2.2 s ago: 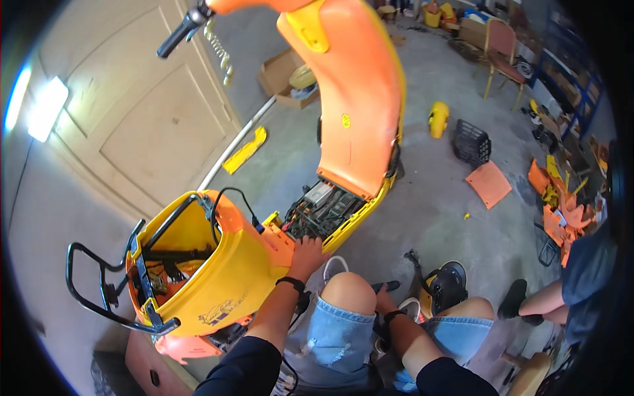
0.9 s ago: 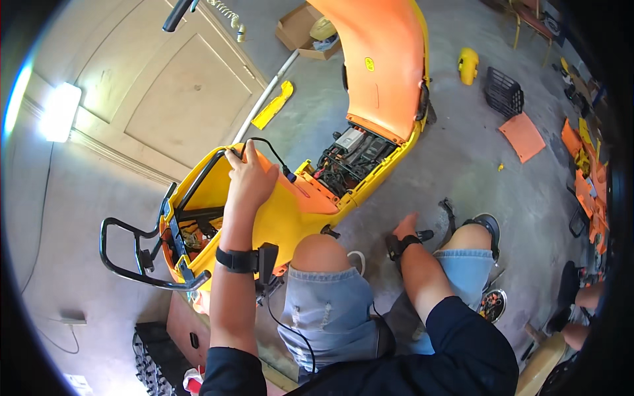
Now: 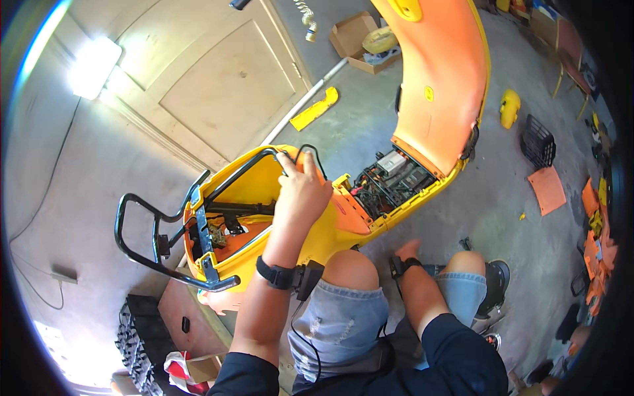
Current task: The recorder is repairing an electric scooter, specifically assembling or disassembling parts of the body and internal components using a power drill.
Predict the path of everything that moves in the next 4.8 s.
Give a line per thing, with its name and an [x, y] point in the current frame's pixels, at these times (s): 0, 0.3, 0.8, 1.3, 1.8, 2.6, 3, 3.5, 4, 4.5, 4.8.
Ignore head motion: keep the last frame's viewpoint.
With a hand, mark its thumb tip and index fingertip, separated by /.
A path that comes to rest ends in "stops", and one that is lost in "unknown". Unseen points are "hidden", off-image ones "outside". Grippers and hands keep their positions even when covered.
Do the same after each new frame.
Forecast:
left hand: [328, 184]/[303, 152] [329, 183]/[307, 152] [329, 181]/[308, 159] [329, 181]/[309, 163] [328, 182]/[309, 167] [328, 181]/[310, 166] [330, 179]/[309, 163] [297, 244]/[293, 226] [201, 274]/[211, 261] [199, 281]/[208, 264] [195, 280]/[203, 262]
right hand: [418, 233]/[405, 235] [407, 208]/[392, 202] [391, 218]/[383, 218] [375, 216]/[379, 219] [377, 212]/[380, 217] [376, 213]/[380, 217] [386, 210]/[382, 215] [421, 177]/[420, 168] [425, 187]/[418, 185] [430, 188]/[423, 187] [447, 186]/[439, 183]

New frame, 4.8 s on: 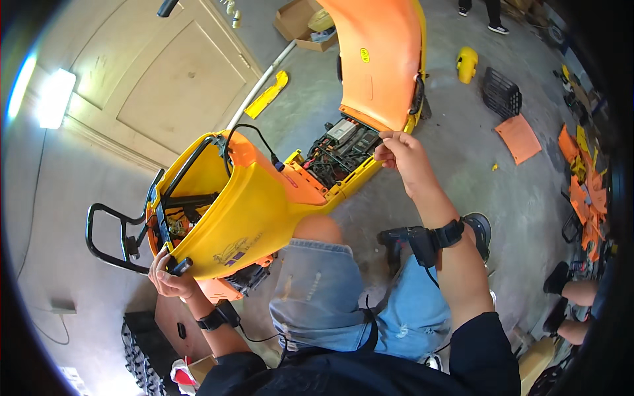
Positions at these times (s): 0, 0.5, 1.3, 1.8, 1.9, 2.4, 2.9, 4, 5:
left hand: [159, 271]/[166, 254] [220, 246]/[223, 240] [465, 168]/[465, 152] [463, 188]/[464, 178] [456, 187]/[459, 176] [456, 175]/[461, 162] [451, 172]/[455, 155] [448, 165]/[450, 154] [447, 169]/[449, 160]
right hand: [388, 139]/[381, 137] [415, 138]/[408, 140] [518, 215]/[516, 212] [470, 250]/[469, 253] [469, 251]/[468, 254] [466, 256]/[466, 259] [461, 259]/[462, 261] [456, 252]/[458, 254] [455, 255]/[457, 256]

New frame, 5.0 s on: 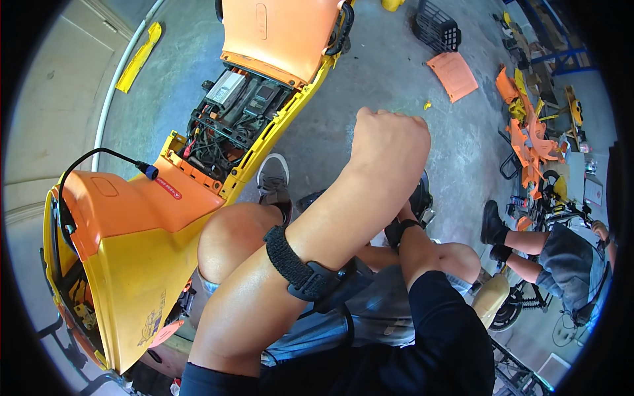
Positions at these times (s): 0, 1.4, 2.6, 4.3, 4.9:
left hand: [399, 151]/[402, 137] [398, 135]/[388, 118] [375, 96]/[357, 87] [334, 144]/[343, 155] [332, 133]/[343, 144]
right hand: [387, 201]/[390, 201] [378, 195]/[383, 196] [413, 183]/[417, 190] [365, 196]/[366, 166] [401, 164]/[376, 157]

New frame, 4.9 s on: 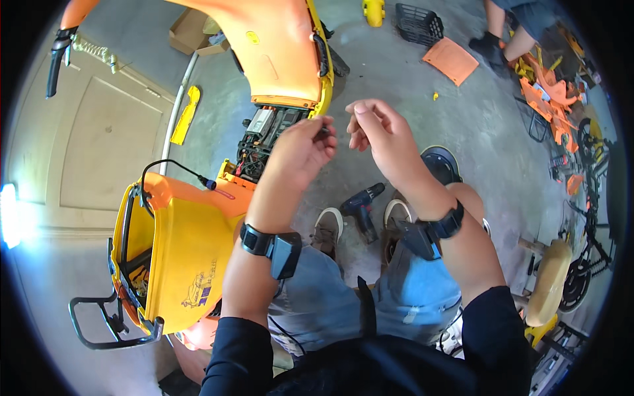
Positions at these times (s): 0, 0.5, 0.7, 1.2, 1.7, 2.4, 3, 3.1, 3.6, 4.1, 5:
handful of small dark screws: [322, 134] [297, 125] [286, 128] [309, 124] hidden hidden hidden hidden hidden hidden hidden
small silver screw: hidden hidden hidden hidden hidden [355, 112] [353, 121] [353, 121] [353, 121] [377, 117] hidden
left hand: [316, 115]/[327, 120] [287, 104]/[300, 113] [277, 105]/[292, 116] [296, 97]/[320, 111] [326, 104]/[341, 118] [329, 117]/[338, 114] [327, 116]/[336, 122] [328, 118]/[337, 120] [314, 116]/[324, 117] [333, 123]/[342, 123] [304, 119]/[315, 114]
right hand: [362, 116]/[350, 121] [342, 213]/[339, 191] [340, 202]/[341, 193] [357, 111]/[349, 107] [339, 123]/[335, 115] [358, 113]/[358, 115] [358, 118]/[357, 123] [358, 119]/[357, 123] [358, 119]/[358, 123] [382, 116]/[386, 120] [432, 159]/[434, 148]

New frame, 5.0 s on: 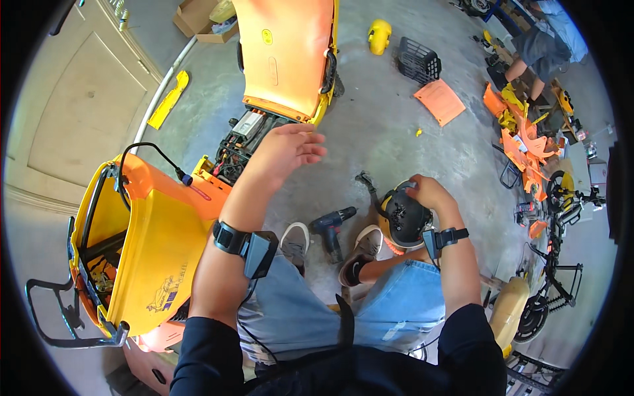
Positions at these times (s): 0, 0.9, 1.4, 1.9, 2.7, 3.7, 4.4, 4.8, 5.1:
left hand: [307, 133]/[317, 130] [365, 181]/[360, 163] [380, 191]/[369, 170] [374, 181]/[365, 165] [368, 178]/[355, 177] [349, 168]/[342, 161] [400, 142]/[388, 139] [427, 134]/[422, 128] [406, 120]/[399, 115]
right hand: [411, 192]/[414, 182] [375, 165]/[366, 165] [371, 176]/[371, 177] [372, 167]/[370, 165] [371, 171]/[366, 170] [356, 163]/[348, 160] [369, 110]/[366, 106] [337, 113]/[355, 106] [313, 110]/[329, 100]

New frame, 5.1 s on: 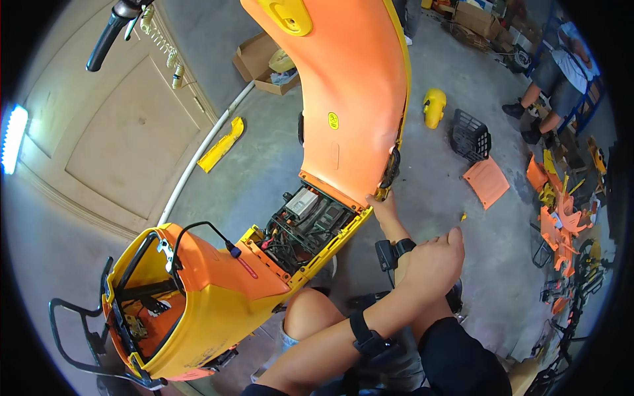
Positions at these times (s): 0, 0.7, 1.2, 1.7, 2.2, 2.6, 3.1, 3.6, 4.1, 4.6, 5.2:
left hand: [458, 244]/[453, 239] [448, 252]/[445, 247] [452, 259]/[452, 249] [453, 257]/[454, 247] [455, 259]/[455, 249] [444, 259]/[444, 249] [443, 256]/[444, 248] [441, 254]/[441, 245] [432, 265]/[435, 246] [433, 274]/[439, 246] [440, 273]/[446, 248]
right hand: [368, 196]/[383, 185] [376, 195]/[381, 186] [377, 198]/[387, 183] [376, 197]/[384, 186] [378, 197]/[383, 187] [387, 191]/[383, 187] [387, 183]/[375, 185] [386, 181]/[382, 178] [386, 177]/[381, 171] [385, 179]/[378, 174] [380, 182]/[377, 177]

